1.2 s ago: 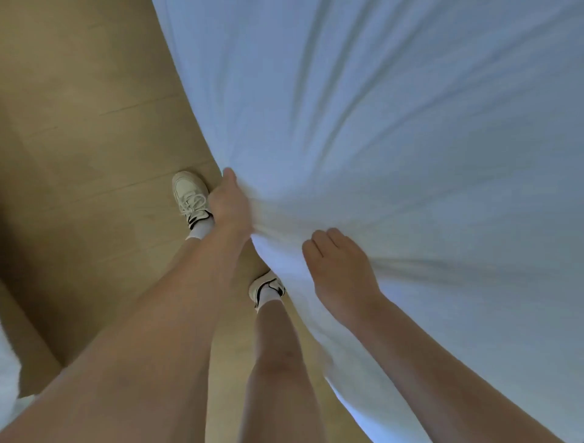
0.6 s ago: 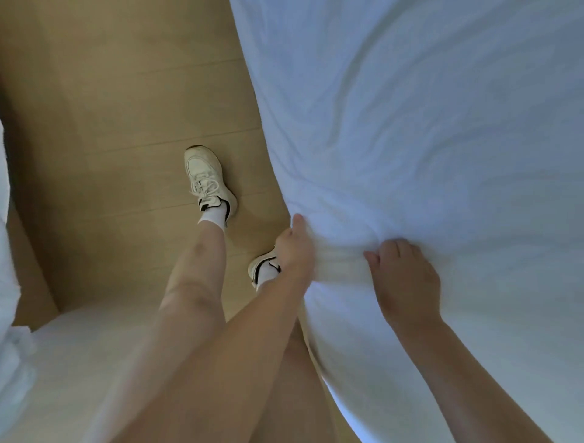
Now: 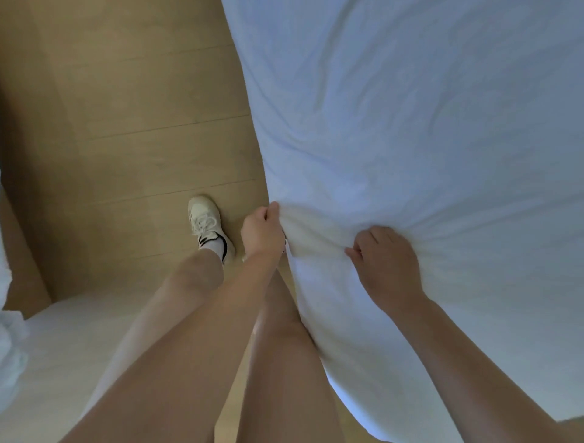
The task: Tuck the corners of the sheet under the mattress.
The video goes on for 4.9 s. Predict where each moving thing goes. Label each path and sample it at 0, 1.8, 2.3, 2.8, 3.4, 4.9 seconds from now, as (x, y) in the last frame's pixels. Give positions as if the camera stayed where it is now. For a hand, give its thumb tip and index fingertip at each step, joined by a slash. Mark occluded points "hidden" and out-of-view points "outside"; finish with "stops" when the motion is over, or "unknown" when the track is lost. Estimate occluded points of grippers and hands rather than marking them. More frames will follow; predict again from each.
white bed sheet: (438, 164) (409, 314) (447, 316) (494, 339) outside outside
right hand: (350, 257)/(360, 257) (449, 414)/(453, 415) (464, 394)/(445, 377) (507, 393)/(494, 389) outside outside

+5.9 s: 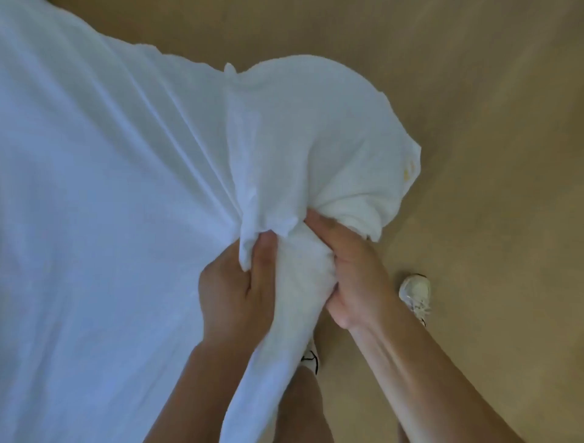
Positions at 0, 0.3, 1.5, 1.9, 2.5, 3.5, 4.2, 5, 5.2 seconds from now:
white bed sheet: (146, 210) (162, 256) (56, 293) (56, 293) (56, 293) (56, 293) outside outside outside
left hand: (253, 228)/(257, 275) (345, 268)/(320, 263) outside outside outside outside outside outside outside
right hand: (298, 224)/(282, 223) (378, 258)/(366, 261) outside outside outside outside outside outside outside

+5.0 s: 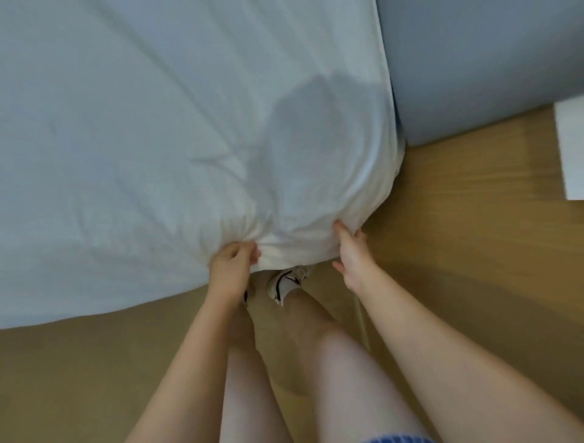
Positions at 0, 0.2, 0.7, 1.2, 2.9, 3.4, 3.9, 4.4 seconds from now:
white bed sheet: (173, 137) (149, 137) (115, 187) (107, 205) (94, 221) (121, 259) (151, 240) (178, 223)
left hand: (252, 241)/(260, 250) (178, 241)/(198, 258) (134, 288)/(145, 277) (44, 305)/(80, 262) (151, 294)/(154, 274) (183, 308)/(170, 297) unknown
right hand: (335, 217)/(348, 223) (302, 222)/(296, 238) (264, 247)/(244, 234) (291, 260)/(277, 259) (280, 238)/(272, 226) (298, 282)/(297, 261) unknown

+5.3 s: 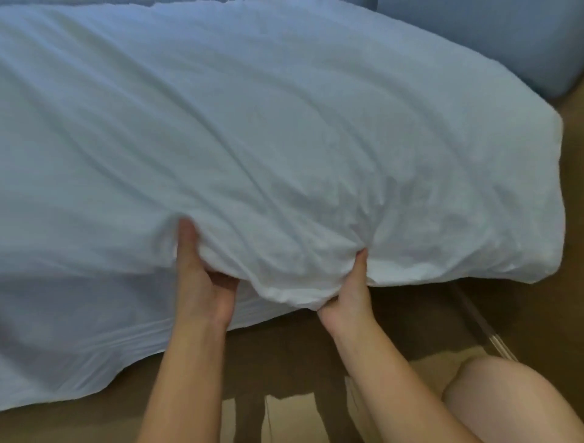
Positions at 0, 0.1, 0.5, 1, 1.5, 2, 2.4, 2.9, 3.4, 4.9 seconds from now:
white bed sheet: (265, 137) (244, 137) (183, 149) (72, 153) (72, 152) (38, 171) (3, 149) outside outside outside
left hand: (192, 216)/(212, 207) (167, 202)/(196, 193) (148, 286)/(172, 265) outside/(51, 240) outside outside outside outside outside outside
right hand: (359, 237)/(331, 243) (327, 231)/(292, 234) (291, 240)/(273, 251) (73, 298)/(112, 326) (91, 278)/(103, 240) (80, 250)/(111, 258) (38, 275)/(64, 284) outside outside outside

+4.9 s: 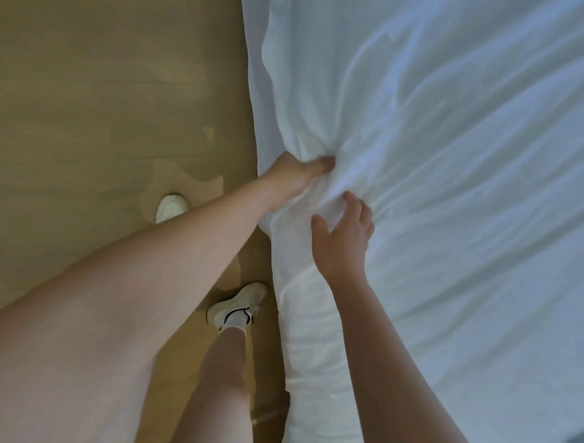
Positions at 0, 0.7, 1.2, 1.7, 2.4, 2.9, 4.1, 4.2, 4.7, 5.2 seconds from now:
white bed sheet: (438, 201) (480, 73) outside outside outside outside outside outside outside outside
left hand: (342, 162)/(339, 162) outside outside outside outside outside outside outside outside outside
right hand: (319, 215)/(348, 190) (321, 103)/(352, 61) outside outside outside outside outside outside outside outside

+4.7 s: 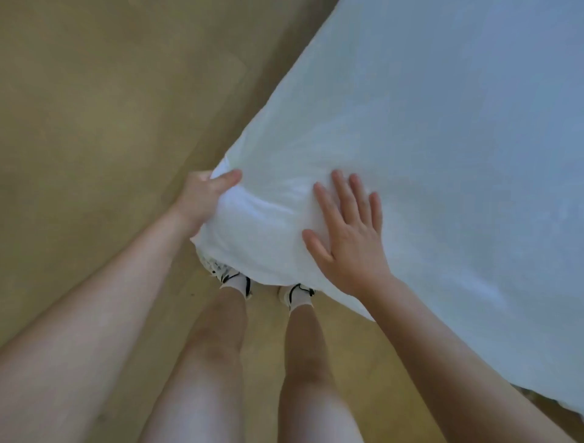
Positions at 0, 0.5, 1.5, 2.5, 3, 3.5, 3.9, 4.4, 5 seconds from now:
white bed sheet: (447, 174) (526, 109) outside outside outside outside outside outside outside
left hand: (242, 170)/(249, 178) (334, 48)/(338, 87) outside outside outside outside outside outside outside/(467, 10)
right hand: (303, 224)/(316, 177) (376, 114)/(405, 61) outside outside outside outside outside outside/(413, 11) (348, 81)/(355, 90)

